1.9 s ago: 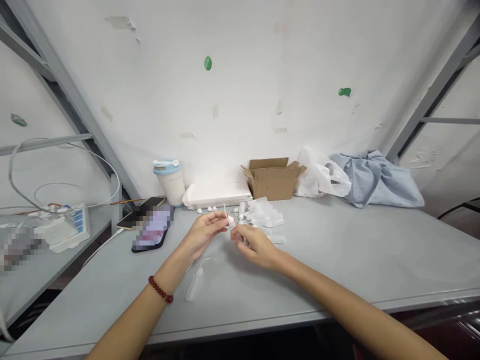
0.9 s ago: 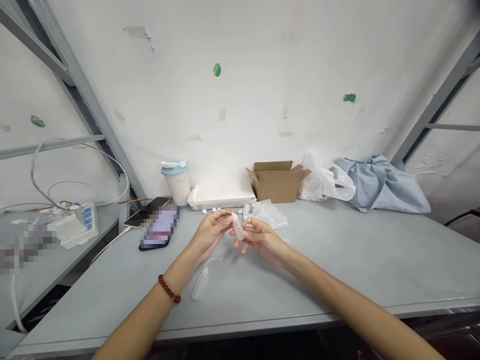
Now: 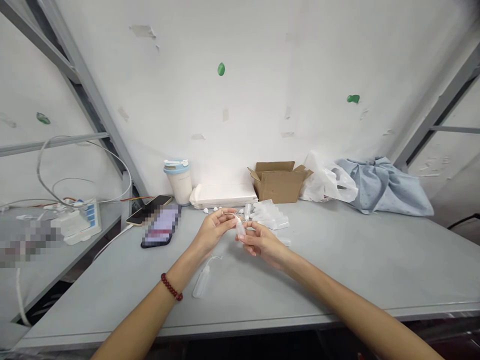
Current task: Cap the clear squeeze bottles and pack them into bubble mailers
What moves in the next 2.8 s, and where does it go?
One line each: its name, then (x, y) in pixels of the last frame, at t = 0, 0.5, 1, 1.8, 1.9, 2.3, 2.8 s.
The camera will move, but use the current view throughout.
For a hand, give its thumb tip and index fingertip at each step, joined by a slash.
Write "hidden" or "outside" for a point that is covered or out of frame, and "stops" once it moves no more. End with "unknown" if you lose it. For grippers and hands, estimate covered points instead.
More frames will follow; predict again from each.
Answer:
left hand: (237, 219)/(237, 212) (237, 220)/(236, 211) (238, 220)/(238, 221) (239, 226)/(234, 237) (239, 225)/(233, 239) (241, 230)/(240, 231) (241, 223)/(235, 241)
right hand: (240, 236)/(242, 230) (245, 229)/(243, 237) (241, 228)/(241, 234) (248, 224)/(243, 231) (248, 224)/(244, 230) (249, 220)/(254, 234) (247, 224)/(244, 228)

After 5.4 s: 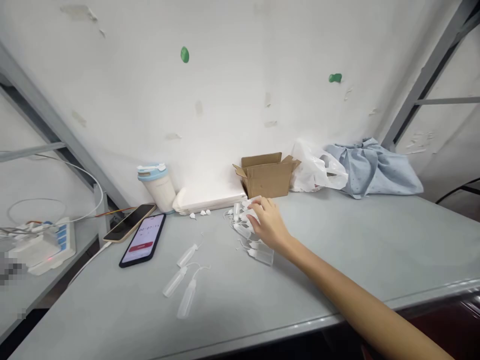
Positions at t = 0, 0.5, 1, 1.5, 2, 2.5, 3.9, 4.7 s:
clear squeeze bottle: (187, 299) (187, 299) (193, 292) (213, 239) (221, 228) (224, 231) stops
small white nozzle cap: (193, 215) (193, 216) (192, 218) (205, 214) (214, 219) (216, 224) (222, 232) (221, 230)
right hand: (249, 214)/(245, 210) (193, 300)/(191, 284) (186, 328)/(191, 308) (218, 255)/(210, 251) (223, 242)/(220, 243) (225, 229)/(230, 229) (226, 221)/(235, 229) (229, 226)/(229, 230)

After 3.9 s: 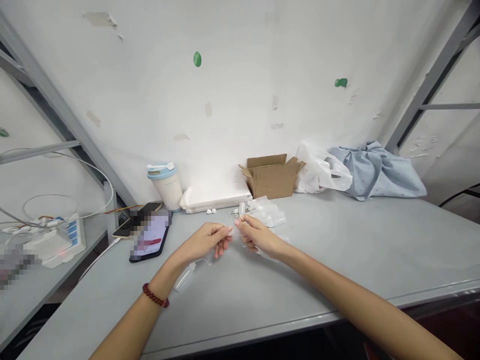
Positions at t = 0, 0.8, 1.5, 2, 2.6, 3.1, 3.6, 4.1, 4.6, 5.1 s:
clear squeeze bottle: (235, 229) (234, 229) (233, 226) (236, 226) (238, 230) (242, 232) (256, 210) (255, 210) (248, 215) hidden
left hand: (234, 228)/(229, 244) (233, 227)/(228, 242) (229, 218)/(232, 229) (232, 224)/(231, 240) (235, 228)/(233, 246) (232, 234)/(234, 239) (208, 221)/(214, 213) (209, 220)/(216, 215) (205, 221)/(209, 223) (202, 218)/(208, 209)
right hand: (235, 220)/(243, 228) (238, 225)/(237, 230) (238, 227)/(232, 224) (240, 223)/(236, 224) (238, 222)/(239, 228) (242, 217)/(251, 232) (258, 206)/(260, 206) (258, 203)/(257, 206) (243, 215)/(239, 216) (198, 268)/(199, 255)

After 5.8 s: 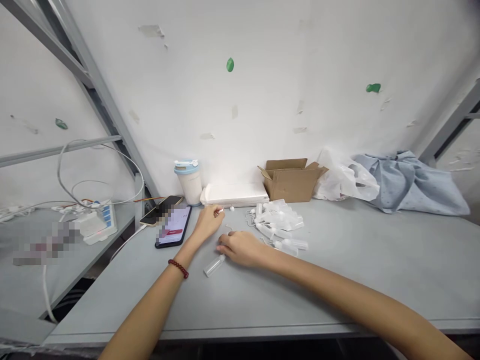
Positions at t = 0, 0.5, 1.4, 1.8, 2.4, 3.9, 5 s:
clear squeeze bottle: (223, 238) (230, 232) (233, 223) (239, 224) stops
small white nozzle cap: (221, 211) (231, 215) (236, 208) (237, 210) (235, 210) (236, 215) (239, 214)
left hand: (223, 212)/(226, 212) (236, 218)/(236, 220) (237, 216)/(238, 216) (239, 216)/(241, 216) (238, 216)/(235, 214) (237, 218)/(233, 213) (239, 217)/(238, 211)
right hand: (219, 247)/(224, 247) (226, 247)/(228, 243) (236, 236)/(232, 232) (236, 234)/(237, 220) (238, 231)/(236, 219) (238, 229)/(236, 224) (244, 221)/(241, 218)

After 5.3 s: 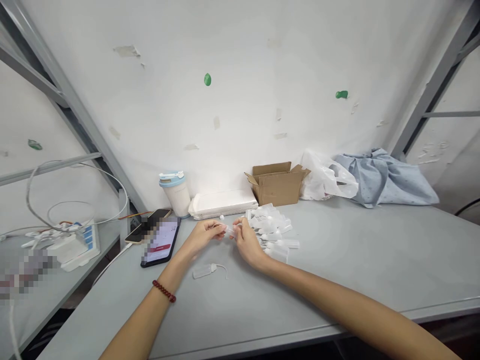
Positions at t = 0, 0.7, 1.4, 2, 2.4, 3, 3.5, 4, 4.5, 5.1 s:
clear squeeze bottle: (231, 231) (233, 233) (234, 225) (232, 227) (233, 227) (236, 229) (242, 222) hidden hidden hidden
small white nozzle cap: (225, 228) (227, 234) (227, 225) (226, 228) (227, 228) (228, 229) (237, 222) hidden hidden hidden
small white nozzle cap: (222, 217) (222, 217) (222, 217) (222, 217) (222, 217) (222, 217) (222, 217) (224, 218) (217, 227) (209, 241)
left hand: (228, 226)/(228, 232) (231, 230)/(228, 242) (230, 227)/(230, 232) (229, 228)/(228, 233) (228, 227)/(229, 235) (229, 224)/(225, 237) (226, 221)/(225, 228) (222, 226)/(227, 217) (219, 228)/(223, 227) (211, 247)/(211, 239)
right hand: (237, 226)/(233, 225) (234, 220)/(235, 223) (237, 216)/(240, 226) (234, 216)/(240, 227) (235, 218)/(237, 228) (235, 231)/(241, 235) (244, 220)/(248, 230) (238, 232)/(234, 223) (212, 297)/(203, 282) (218, 279)/(212, 269)

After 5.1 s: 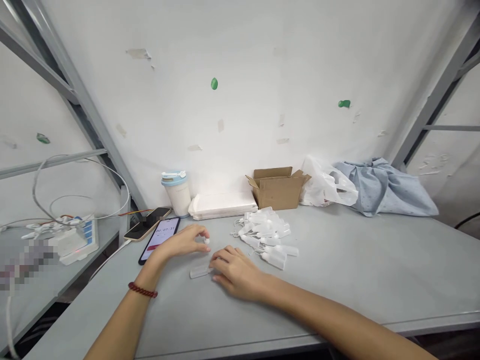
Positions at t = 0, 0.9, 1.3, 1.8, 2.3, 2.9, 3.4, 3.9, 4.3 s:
clear squeeze bottle: (200, 271) (228, 240) (230, 240) (232, 241) (233, 244) (232, 244) (231, 244) (229, 245) (232, 238)
small white nozzle cap: (207, 241) (222, 233) (226, 237) (215, 239) (206, 240) (230, 236) (228, 235) (225, 240) (225, 234)
left hand: (209, 247)/(209, 240) (231, 242)/(229, 243) (234, 243)/(232, 247) (233, 247)/(235, 247) (206, 234)/(205, 226) (233, 237)/(231, 239) (232, 236)/(226, 240) (228, 241)/(223, 246) (228, 237)/(229, 237)
right hand: (214, 279)/(209, 269) (239, 233)/(233, 226) (232, 241)/(226, 239) (232, 240)/(228, 237) (232, 242)/(230, 241) (232, 248)/(231, 247) (230, 253)/(230, 247) (230, 253)/(229, 247) (234, 243)/(231, 238)

